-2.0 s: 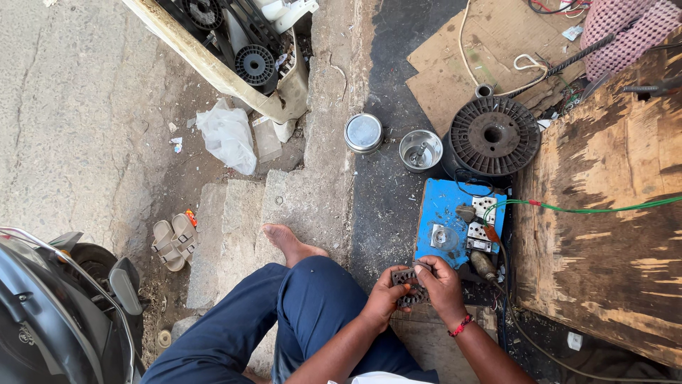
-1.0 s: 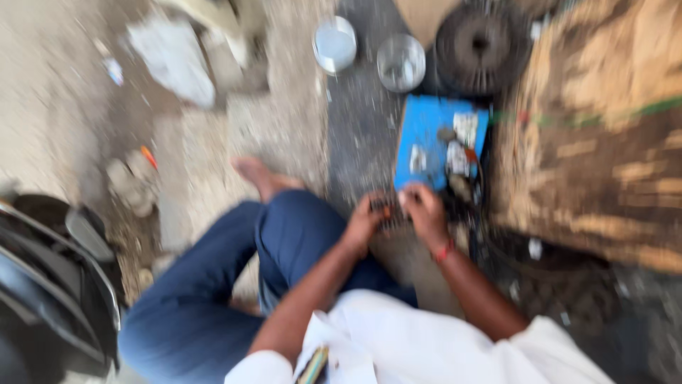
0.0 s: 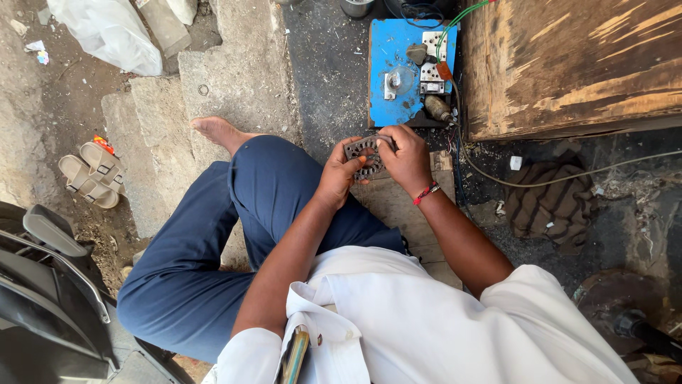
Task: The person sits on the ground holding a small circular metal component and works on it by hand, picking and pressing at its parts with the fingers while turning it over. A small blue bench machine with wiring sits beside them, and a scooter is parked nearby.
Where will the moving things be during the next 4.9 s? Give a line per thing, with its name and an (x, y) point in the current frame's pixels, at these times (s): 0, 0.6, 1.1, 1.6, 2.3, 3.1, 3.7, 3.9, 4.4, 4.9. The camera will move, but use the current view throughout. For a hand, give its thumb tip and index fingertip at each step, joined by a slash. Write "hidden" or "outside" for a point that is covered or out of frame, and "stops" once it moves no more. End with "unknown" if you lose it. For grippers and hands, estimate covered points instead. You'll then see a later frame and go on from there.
small folded piece of sandpaper: (386, 140) (377, 150) (374, 153) (373, 148) (375, 148) (378, 153) (369, 151) stops
right hand: (380, 142)/(381, 134) (374, 151)/(373, 145) (369, 152)/(368, 146) (368, 147)/(368, 139) (369, 147)/(367, 143) (371, 154)/(368, 151) (363, 151)/(363, 144) stops

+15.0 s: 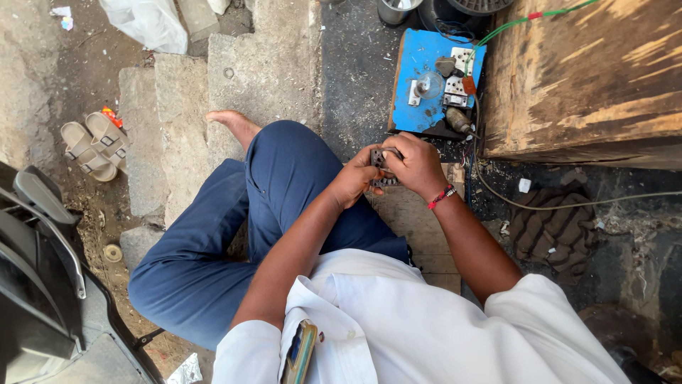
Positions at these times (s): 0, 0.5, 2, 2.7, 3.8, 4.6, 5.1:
small folded piece of sandpaper: (392, 151) (393, 152) (397, 157) (396, 160) (392, 156) (403, 151) (407, 148)
right hand: (386, 152)/(385, 147) (385, 154)/(383, 150) (389, 162)/(386, 157) (388, 164)/(385, 159) (386, 155)/(385, 149) (400, 147)/(396, 143) (404, 141)/(401, 134)

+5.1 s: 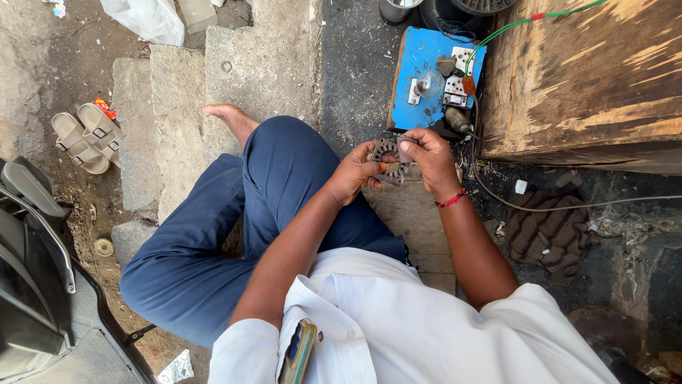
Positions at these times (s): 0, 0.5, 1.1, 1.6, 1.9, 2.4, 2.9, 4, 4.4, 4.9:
slotted round metal stator: (389, 161) (387, 158) (382, 157) (385, 163) (385, 168) (388, 176) stops
small folded piece of sandpaper: (406, 147) (408, 146) (398, 149) (398, 148) (398, 154) (400, 158) (400, 158) (400, 155) (400, 153) (393, 159)
left hand: (383, 166)/(387, 144) (382, 159)/(387, 138) (383, 160)/(387, 140) (387, 163)/(390, 143) (387, 164)/(393, 147) (386, 168)/(395, 153) stops
right hand: (403, 140)/(400, 133) (406, 140)/(405, 134) (393, 147)/(395, 141) (392, 150)/(392, 144) (391, 155)/(390, 148) (392, 160)/(389, 155) (394, 162)/(390, 158) (392, 159)/(389, 155) stops

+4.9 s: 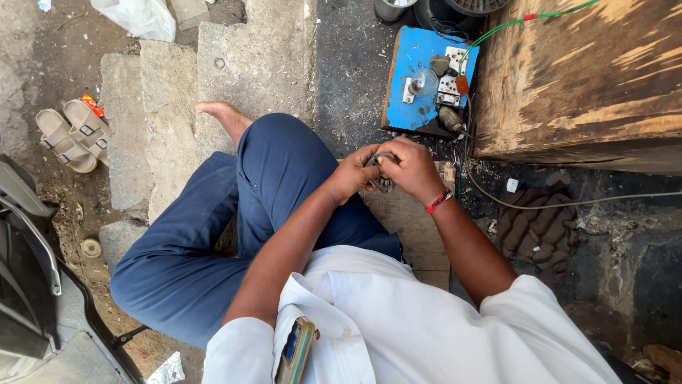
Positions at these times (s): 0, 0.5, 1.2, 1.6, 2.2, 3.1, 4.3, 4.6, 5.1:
small folded piece of sandpaper: (388, 157) (385, 156) (390, 151) (386, 157) (386, 158) (395, 158) (392, 155) (404, 147) (409, 151)
right hand: (383, 157)/(382, 152) (382, 157)/(380, 151) (384, 154)/(383, 149) (382, 156)/(383, 152) (381, 158)/(382, 155) (388, 163)/(383, 161) (388, 157)/(384, 153) (398, 142)/(396, 142) (408, 142)/(405, 138)

